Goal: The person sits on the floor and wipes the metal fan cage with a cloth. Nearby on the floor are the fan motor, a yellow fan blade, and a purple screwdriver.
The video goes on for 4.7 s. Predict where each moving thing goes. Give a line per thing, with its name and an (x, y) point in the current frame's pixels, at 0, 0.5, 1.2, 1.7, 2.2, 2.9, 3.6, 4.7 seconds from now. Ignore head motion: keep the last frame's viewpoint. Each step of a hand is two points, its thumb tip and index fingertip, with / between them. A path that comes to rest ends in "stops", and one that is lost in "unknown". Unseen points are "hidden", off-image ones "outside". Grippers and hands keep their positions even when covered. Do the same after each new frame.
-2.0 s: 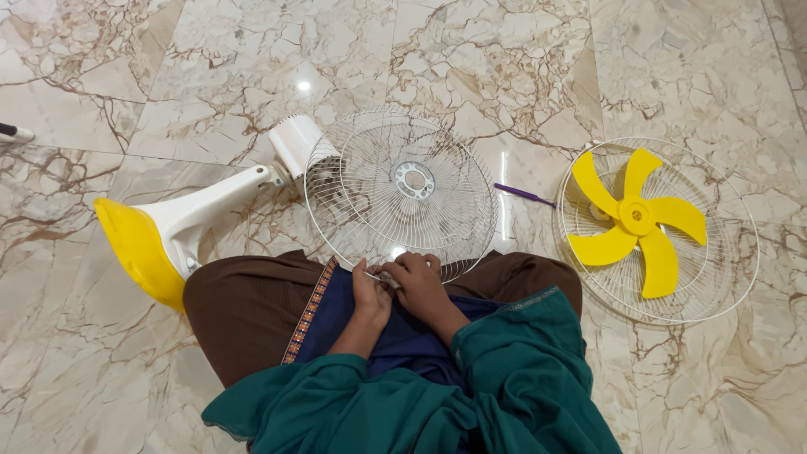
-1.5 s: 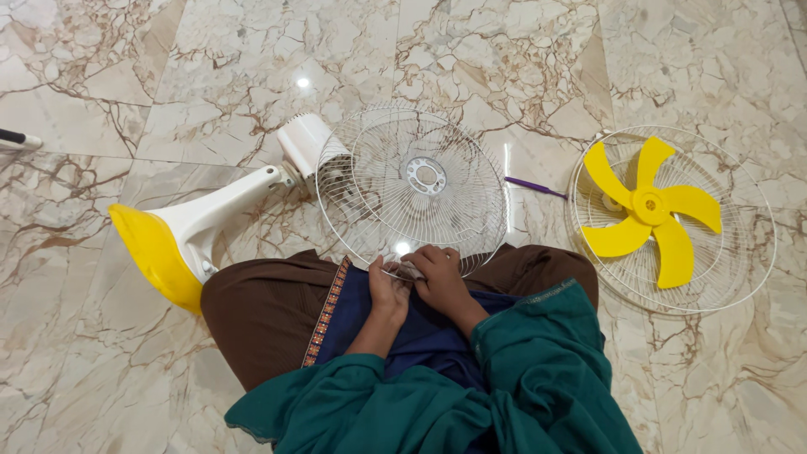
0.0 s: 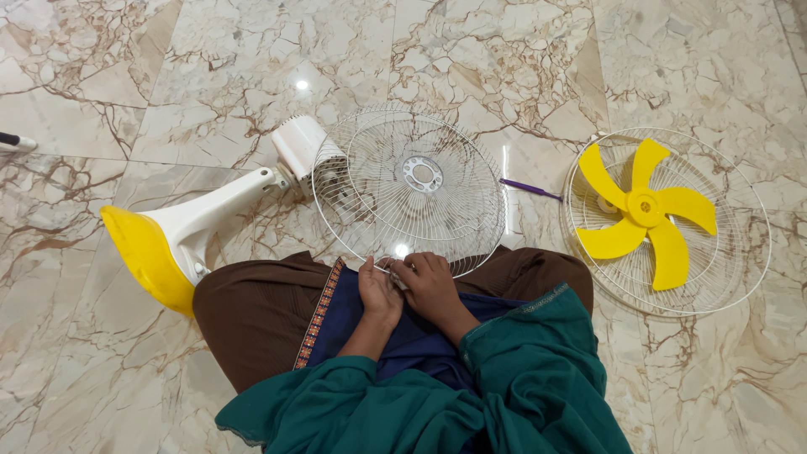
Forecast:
small grey cloth: (396, 276) (409, 263) (408, 250) (392, 273) (389, 281) (396, 285) (400, 272) (398, 272)
left hand: (367, 259)/(388, 261) (373, 261)/(391, 263) (372, 261)/(391, 266) (369, 260)/(391, 260) (370, 258)/(387, 264) (348, 244)/(366, 247) (378, 251)/(377, 253) (369, 255)/(378, 259)
right hand: (397, 280)/(392, 264) (416, 271)/(405, 250) (406, 253)/(400, 238) (399, 278)/(388, 263) (393, 287)/(382, 271) (401, 288)/(390, 274) (405, 277)/(394, 264) (405, 278)/(395, 261)

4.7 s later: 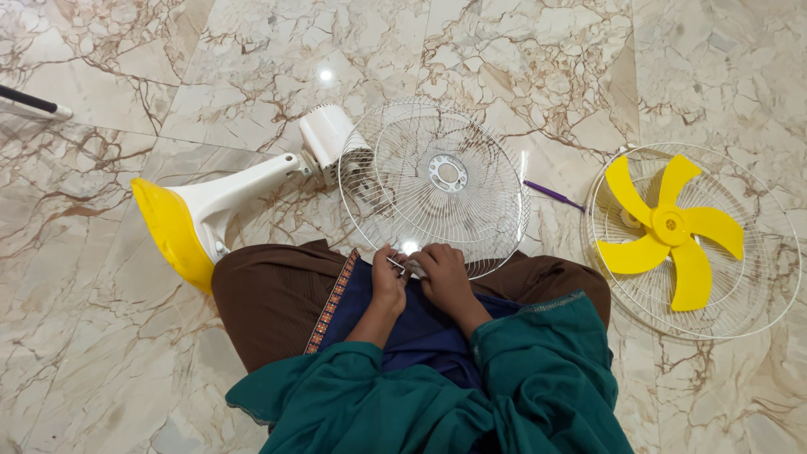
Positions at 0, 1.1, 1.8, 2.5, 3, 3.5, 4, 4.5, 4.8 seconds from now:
small grey cloth: (414, 267) (426, 249) (403, 268) (437, 243) (432, 247) (437, 244) (421, 264) stops
left hand: (385, 248)/(394, 253) (385, 248)/(396, 258) (384, 247)/(396, 255) (369, 246)/(400, 256) (355, 236)/(378, 239) (366, 242)/(394, 252) (380, 242)/(408, 250) stops
right hand: (420, 274)/(412, 256) (430, 255)/(422, 237) (413, 278)/(402, 259) (440, 250)/(435, 232) (435, 252)/(431, 235) (440, 252)/(436, 234) (424, 268)/(421, 254) (421, 272)/(417, 258) (420, 275)/(414, 260)

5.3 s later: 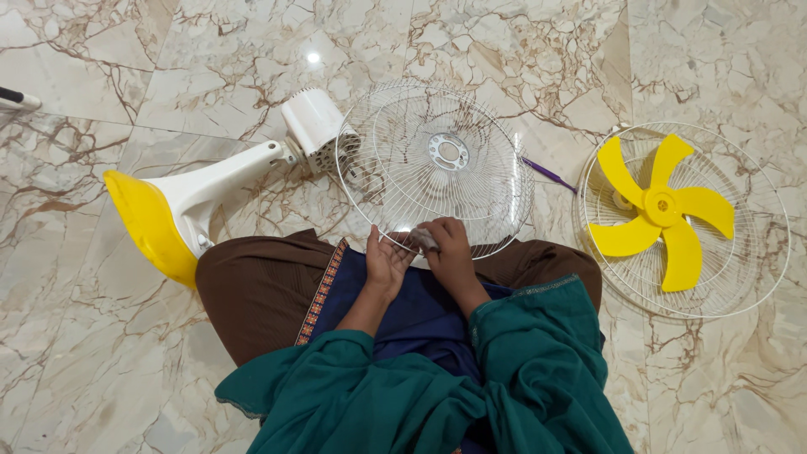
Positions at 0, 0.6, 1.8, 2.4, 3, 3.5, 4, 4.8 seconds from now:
small grey cloth: (424, 238) (436, 221) (419, 242) (425, 230) (428, 225) (409, 251) stops
right hand: (425, 242)/(422, 226) (437, 227)/(435, 208) (422, 248)/(414, 229) (424, 238)/(422, 220) (426, 231)/(425, 215) (410, 255)/(405, 237) (420, 248)/(413, 226) (416, 254)/(413, 235)

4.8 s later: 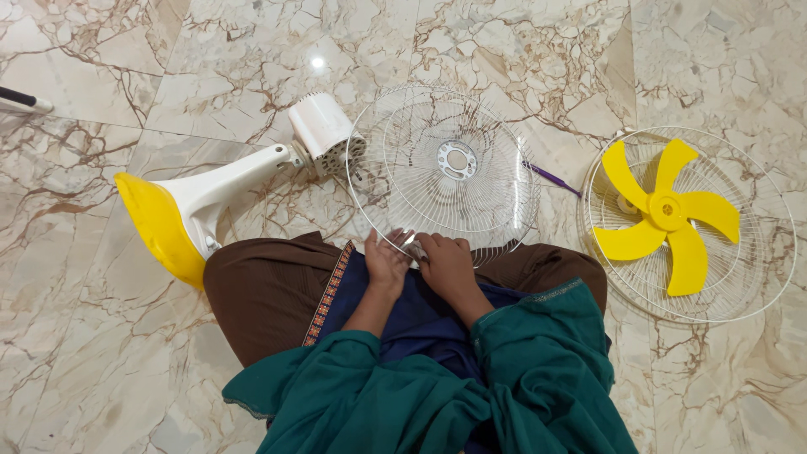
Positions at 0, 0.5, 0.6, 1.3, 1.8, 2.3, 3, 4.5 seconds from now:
small grey cloth: (416, 250) (419, 254) (418, 254) (430, 240) (427, 240) (408, 259) (426, 239) (417, 242)
right hand: (419, 257)/(416, 238) (423, 261)/(415, 243) (423, 261)/(415, 244) (433, 245)/(429, 228) (433, 244)/(425, 225) (413, 264)/(405, 248) (434, 245)/(427, 224) (425, 250)/(416, 226)

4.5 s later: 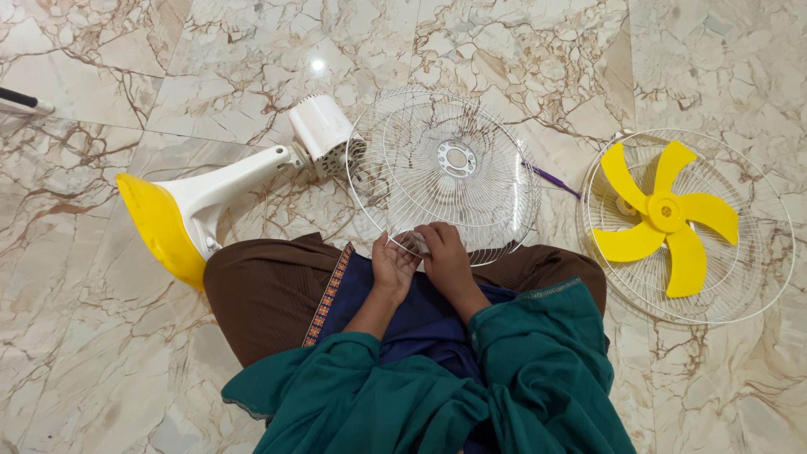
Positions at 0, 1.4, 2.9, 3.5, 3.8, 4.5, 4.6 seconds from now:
small grey cloth: (419, 243) (414, 252) (412, 261) (428, 245) (443, 233) (419, 263) (416, 263)
left hand: (383, 233)/(410, 233) (374, 232)/(400, 235) (371, 232)/(394, 235) (382, 239)/(399, 236) (388, 244)/(403, 248) (379, 238)/(401, 240) (379, 238)/(402, 239)
right hand: (427, 251)/(419, 228) (423, 262)/(413, 244) (422, 267)/(410, 250) (439, 254)/(428, 232) (451, 244)/(442, 220) (425, 265)/(416, 248) (421, 267)/(412, 250)

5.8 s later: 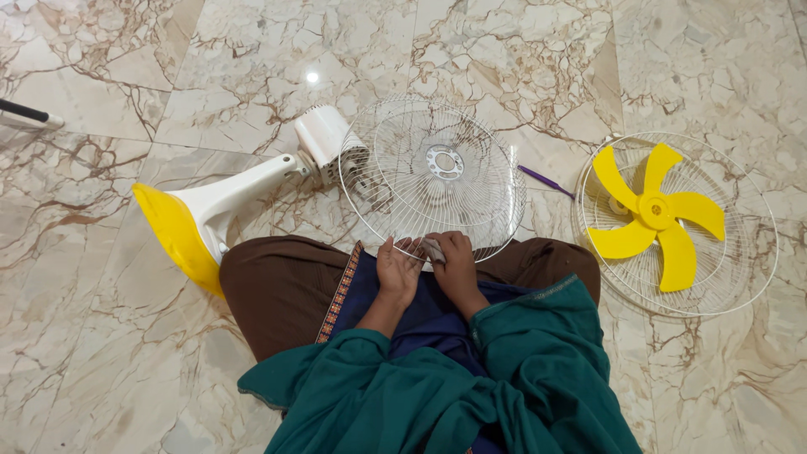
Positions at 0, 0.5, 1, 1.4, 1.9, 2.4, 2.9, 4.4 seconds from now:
right hand: (434, 255)/(429, 236) (434, 260)/(427, 240) (439, 254)/(440, 237) (431, 274)/(429, 250) (429, 264)/(424, 247) (436, 247)/(430, 228) (432, 250)/(423, 232) (427, 257)/(422, 243)

